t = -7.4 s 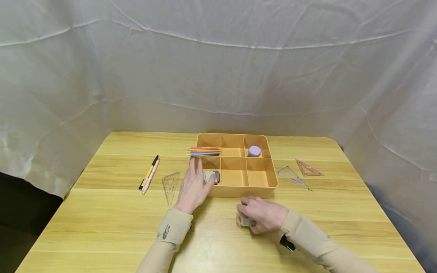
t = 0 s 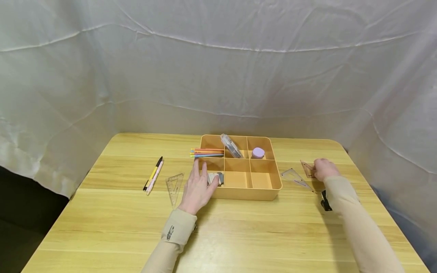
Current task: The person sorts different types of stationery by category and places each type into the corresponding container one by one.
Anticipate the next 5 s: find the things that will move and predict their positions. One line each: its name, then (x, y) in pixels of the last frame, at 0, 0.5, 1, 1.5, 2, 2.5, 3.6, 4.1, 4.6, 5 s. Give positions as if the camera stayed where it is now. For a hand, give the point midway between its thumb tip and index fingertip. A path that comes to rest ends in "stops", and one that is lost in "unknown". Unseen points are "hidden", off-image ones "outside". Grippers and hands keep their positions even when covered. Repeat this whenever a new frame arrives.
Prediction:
orange translucent set square: (310, 171) (311, 167) (311, 163) (295, 146) (277, 158) (268, 178) (266, 179) stops
right hand: (317, 172) (318, 171) (314, 164) (298, 144) (279, 155) (270, 171) (270, 170) (273, 172) (271, 178) (275, 177)

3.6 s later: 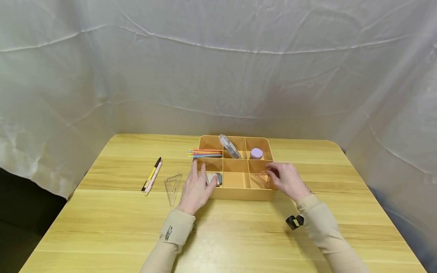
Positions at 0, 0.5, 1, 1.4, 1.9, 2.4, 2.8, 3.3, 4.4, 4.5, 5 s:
right hand: (268, 170) (271, 173) (270, 178) (273, 177) (291, 169) (301, 180) (302, 183) (305, 184) (306, 187) stops

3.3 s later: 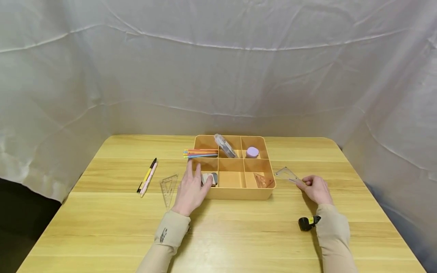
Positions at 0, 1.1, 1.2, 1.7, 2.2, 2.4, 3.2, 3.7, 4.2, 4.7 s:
clear set square with blue markings: (290, 177) (291, 176) (291, 176) (291, 176) (291, 176) (291, 176) (288, 175) (285, 173) (282, 171) (279, 170)
right hand: (302, 182) (304, 185) (304, 185) (304, 185) (302, 183) (301, 183) (298, 180) (295, 179) (290, 174) (282, 173)

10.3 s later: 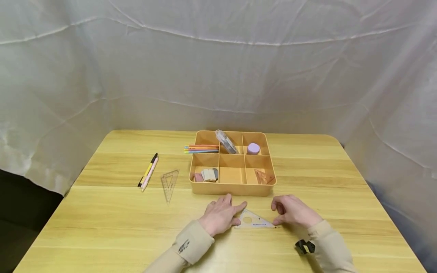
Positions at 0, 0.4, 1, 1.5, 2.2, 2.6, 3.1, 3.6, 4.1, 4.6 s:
clear set square with blue markings: (251, 220) (249, 222) (241, 219) (241, 218) (247, 194) (264, 157) (261, 174) (261, 178) stops
left hand: (246, 214) (243, 213) (233, 218) (233, 216) (232, 196) (209, 170) (182, 165) (174, 178) (177, 185) (176, 187)
right hand: (272, 219) (273, 227) (265, 222) (263, 219) (271, 195) (293, 165) (281, 166) (276, 169) stops

